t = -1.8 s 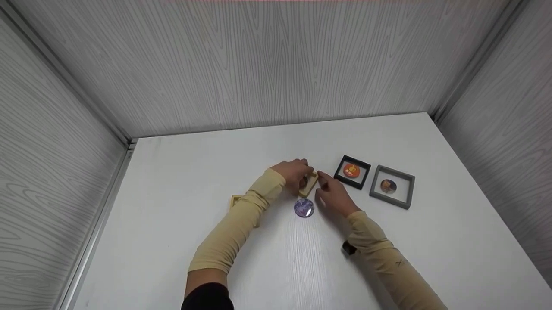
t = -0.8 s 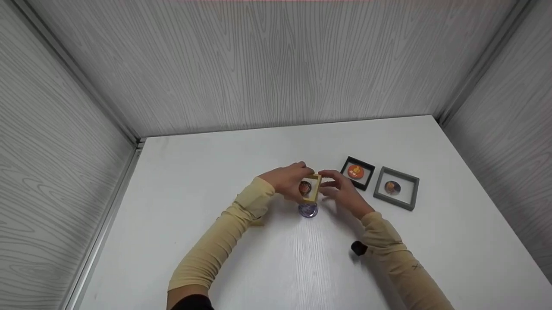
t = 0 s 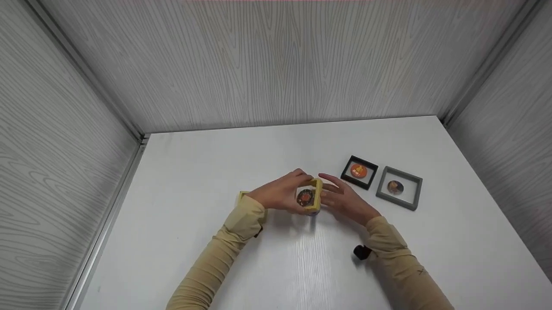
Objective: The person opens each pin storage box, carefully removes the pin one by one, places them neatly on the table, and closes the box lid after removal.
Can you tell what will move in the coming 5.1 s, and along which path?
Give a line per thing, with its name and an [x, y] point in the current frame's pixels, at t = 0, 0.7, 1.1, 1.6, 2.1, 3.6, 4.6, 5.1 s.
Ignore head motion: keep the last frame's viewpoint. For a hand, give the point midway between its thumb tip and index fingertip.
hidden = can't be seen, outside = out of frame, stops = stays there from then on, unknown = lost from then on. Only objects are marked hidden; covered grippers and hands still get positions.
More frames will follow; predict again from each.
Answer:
yellow square pin storage box: [309, 195] [310, 205] [309, 208] [309, 208] [305, 211] [298, 216] [288, 221] [280, 227]
dark round pin with orange center: [305, 197] [309, 208] [308, 211] [307, 211] [303, 214] [292, 218] [283, 226] [271, 230]
left hand: [311, 194] [312, 203] [312, 205] [310, 204] [307, 206] [301, 214] [291, 216] [277, 218]
right hand: [317, 180] [311, 193] [310, 197] [310, 198] [305, 201] [299, 207] [292, 212] [286, 214]

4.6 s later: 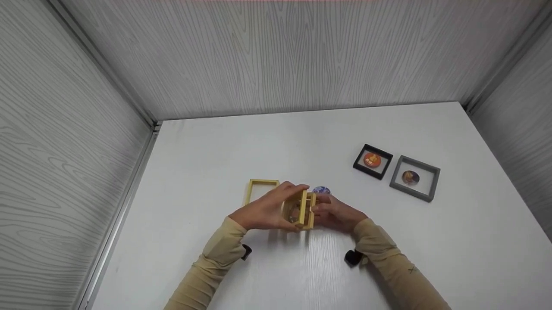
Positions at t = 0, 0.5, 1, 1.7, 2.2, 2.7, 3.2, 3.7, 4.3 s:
yellow square pin storage box: [298, 210] [290, 216] [278, 223] [268, 227] [265, 228] stops
dark round pin with orange center: [293, 214] [281, 218] [275, 225] [264, 228] [260, 230] stops
left hand: [301, 205] [287, 207] [272, 213] [257, 216] [250, 217] [245, 218] [243, 217] unknown
right hand: [303, 201] [297, 203] [290, 210] [277, 225] [275, 226] [275, 226] [275, 224] stops

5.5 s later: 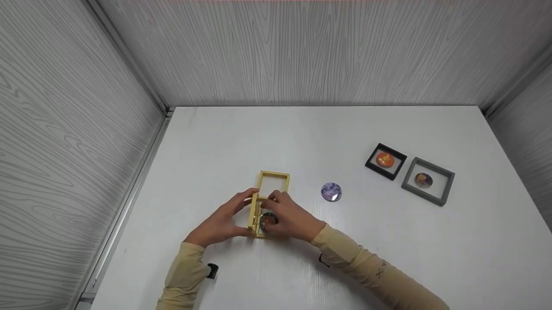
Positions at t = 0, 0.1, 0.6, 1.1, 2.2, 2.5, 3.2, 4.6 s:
dark round pin with orange center: [268, 220] [267, 220] [265, 219] [264, 219] [277, 218] [288, 218] [322, 219] [329, 222]
right hand: [260, 212] [259, 214] [259, 219] [258, 222] [272, 219] [283, 219] [316, 219] [320, 220]

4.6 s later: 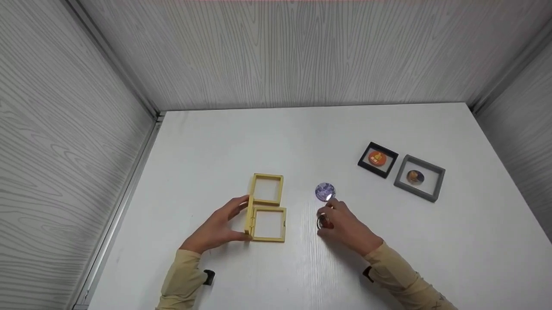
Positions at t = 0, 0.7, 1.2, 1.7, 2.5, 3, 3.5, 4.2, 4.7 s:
left hand: [249, 213] [256, 215] [261, 216] [262, 216] [268, 219] stops
right hand: [315, 221] [289, 206] [271, 197] [266, 200] [272, 203] [276, 205] stops

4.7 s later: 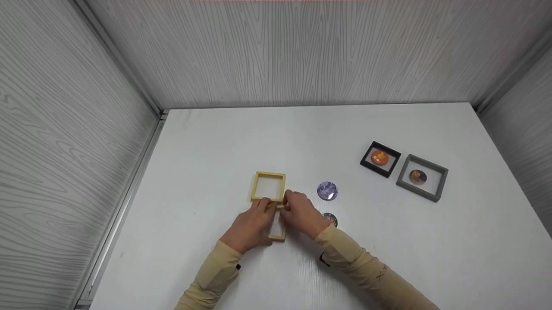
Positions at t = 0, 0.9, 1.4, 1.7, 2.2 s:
left hand: [270, 218] [303, 197] [329, 182] [342, 177] [363, 170]
right hand: [280, 202] [309, 198] [338, 190] [350, 189] [368, 184]

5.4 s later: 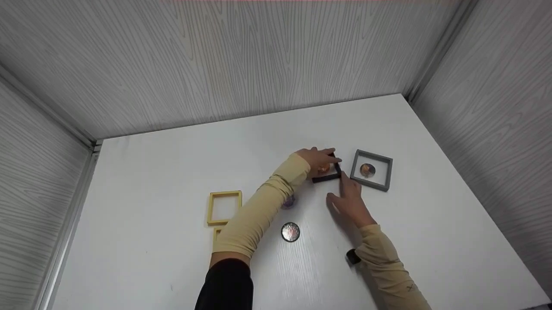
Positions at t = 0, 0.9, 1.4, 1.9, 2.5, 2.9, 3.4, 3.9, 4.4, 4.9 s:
black storage box with orange pin: [325, 167] [322, 173] [319, 176] [318, 176] [315, 177] [315, 180] [314, 183] [314, 189] [317, 192] [320, 195]
left hand: [324, 163] [318, 167] [314, 173] [320, 172] [315, 176] [315, 179] [314, 180] [315, 186] [318, 191] [320, 193]
right hand: [333, 178] [334, 178] [333, 178] [328, 176] [324, 172] [324, 173] [320, 175] [321, 180] stops

